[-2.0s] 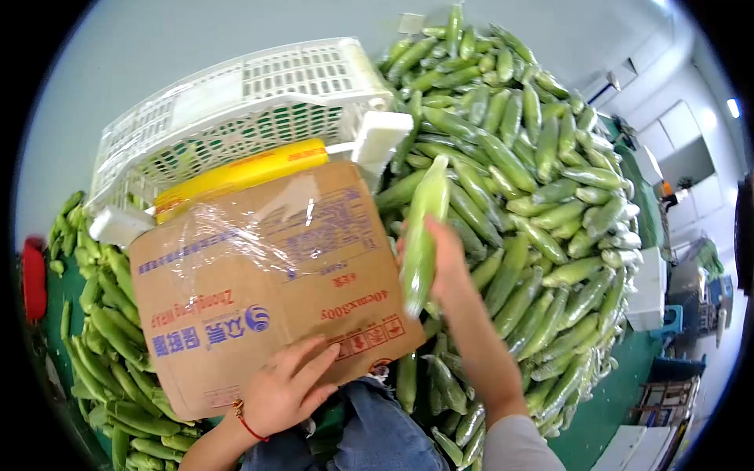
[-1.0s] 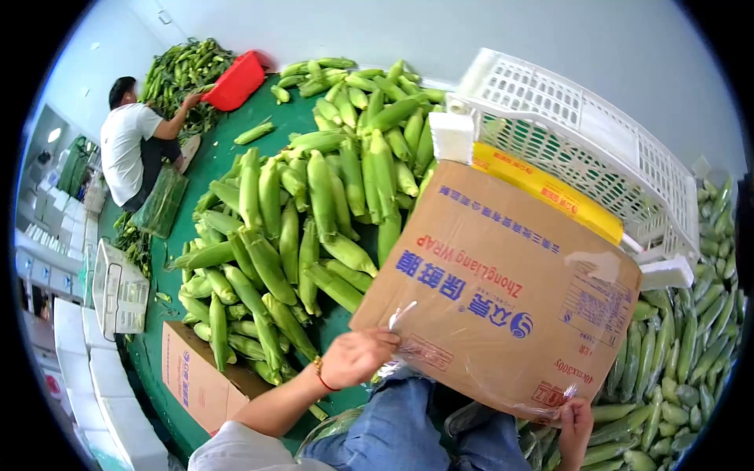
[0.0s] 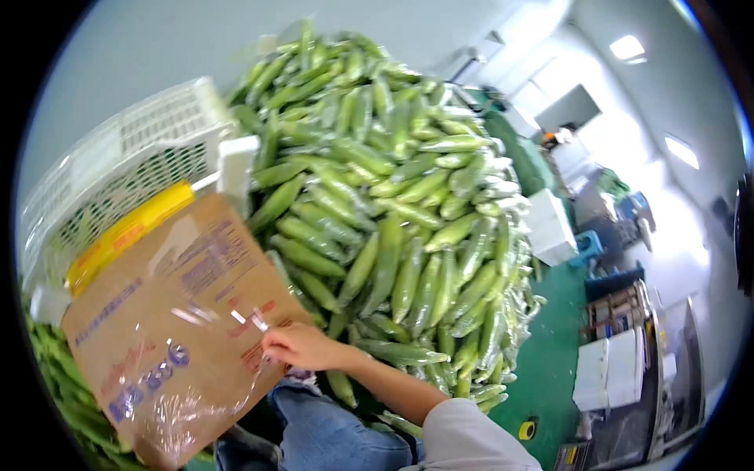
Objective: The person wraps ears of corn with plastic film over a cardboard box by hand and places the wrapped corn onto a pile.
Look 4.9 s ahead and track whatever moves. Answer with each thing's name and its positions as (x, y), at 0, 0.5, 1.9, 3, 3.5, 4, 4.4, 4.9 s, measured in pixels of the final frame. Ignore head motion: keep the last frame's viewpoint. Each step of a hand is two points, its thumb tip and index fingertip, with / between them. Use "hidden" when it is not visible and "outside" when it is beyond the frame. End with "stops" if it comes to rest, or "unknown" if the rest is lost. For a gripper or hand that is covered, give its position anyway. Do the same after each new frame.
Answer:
green ear of corn: hidden (224, 360) (191, 349) (216, 370) (219, 381) (196, 389) (297, 341) (365, 173)

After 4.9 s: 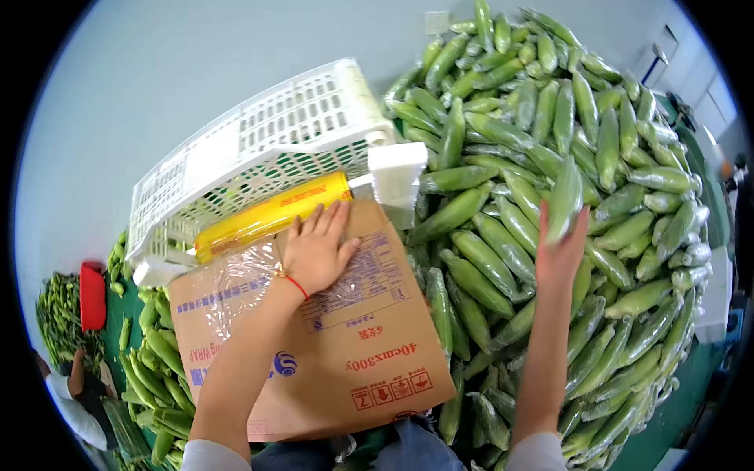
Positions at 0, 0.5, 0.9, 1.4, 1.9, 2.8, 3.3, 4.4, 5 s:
left hand: (353, 243)/(341, 206) (347, 218)/(337, 207) (341, 208)/(330, 214) (327, 205)/(323, 203) (236, 249)/(232, 256) (209, 260)/(212, 264) (212, 310)/(196, 282) (201, 311)/(198, 310) (177, 410)/(173, 414)
right hand: (577, 216)/(564, 206) (409, 276)/(414, 269) (396, 253)/(405, 262) (350, 245)/(353, 217) (316, 214)/(333, 213) (320, 207)/(337, 207) (330, 297)/(334, 259) (310, 238)/(312, 229) (388, 380)/(390, 383)

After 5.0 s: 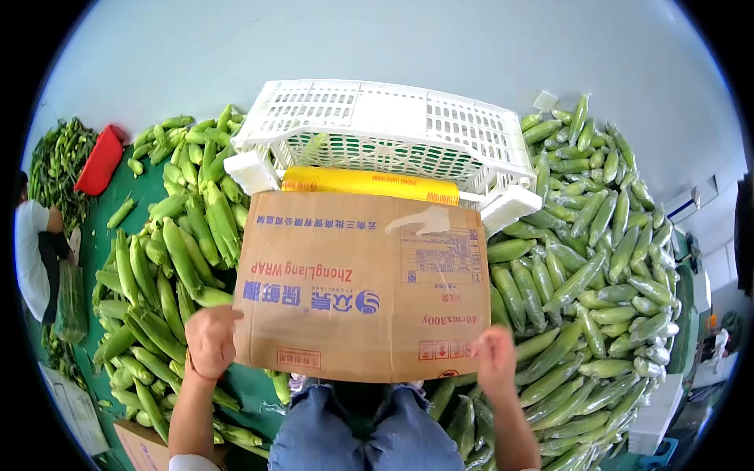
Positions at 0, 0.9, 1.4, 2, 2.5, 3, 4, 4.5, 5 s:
green ear of corn: hidden hidden hidden (288, 330) (364, 314) (358, 300) (371, 361) (374, 345) (436, 351)
left hand: (231, 319)/(230, 322) (275, 332)/(272, 325) unknown
right hand: (476, 338)/(474, 342) (433, 354)/(432, 353) unknown

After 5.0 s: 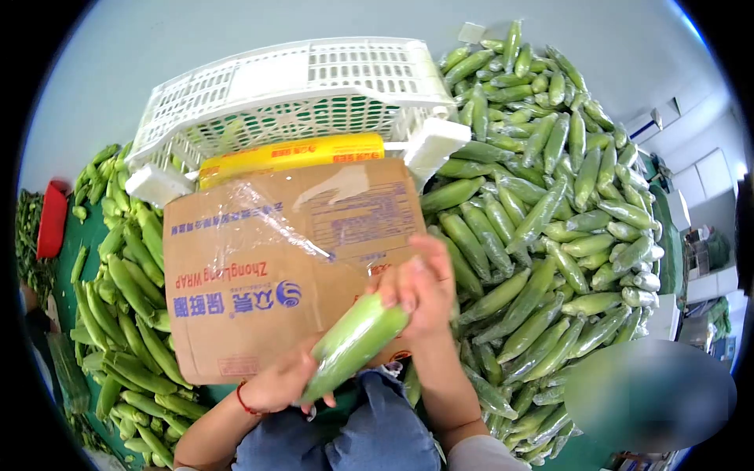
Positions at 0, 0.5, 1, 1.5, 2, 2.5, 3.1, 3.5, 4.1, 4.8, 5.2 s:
green ear of corn: (357, 339) (496, 199) hidden hidden hidden hidden hidden hidden hidden hidden hidden
green ear of corn: hidden hidden hidden (141, 348) (159, 351) (275, 330) (255, 304) (249, 306) (249, 312) (299, 351) (230, 326)
left hand: (311, 342)/(337, 341) (324, 344)/(323, 299) (205, 256)/(204, 250) (176, 365)/(158, 364) (174, 362)/(157, 364) (259, 348)/(271, 316) (185, 316)/(168, 303) (171, 284)/(168, 277) (260, 283)/(234, 233) (257, 261)/(244, 212) (206, 258)/(206, 242)
right hand: (453, 273)/(425, 235) (504, 187)/(486, 188) (360, 246)/(362, 240) (382, 342)/(384, 345) (381, 345)/(381, 345) (387, 364)/(388, 360) (291, 291)/(304, 274) (287, 289)/(295, 277) (282, 322)/(280, 285) (330, 366)/(335, 347) (291, 324)/(258, 351)

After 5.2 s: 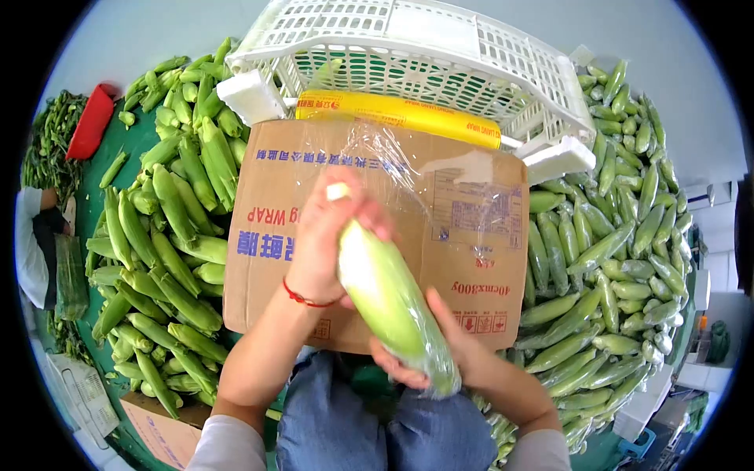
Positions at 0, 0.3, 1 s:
green ear of corn: (389, 294) (452, 294) (604, 214)
left hand: (347, 199)/(347, 180) (315, 246)/(338, 245) (445, 312)/(469, 264)
right hand: (429, 298)/(363, 318) (504, 317)/(499, 287) (600, 218)/(588, 213)

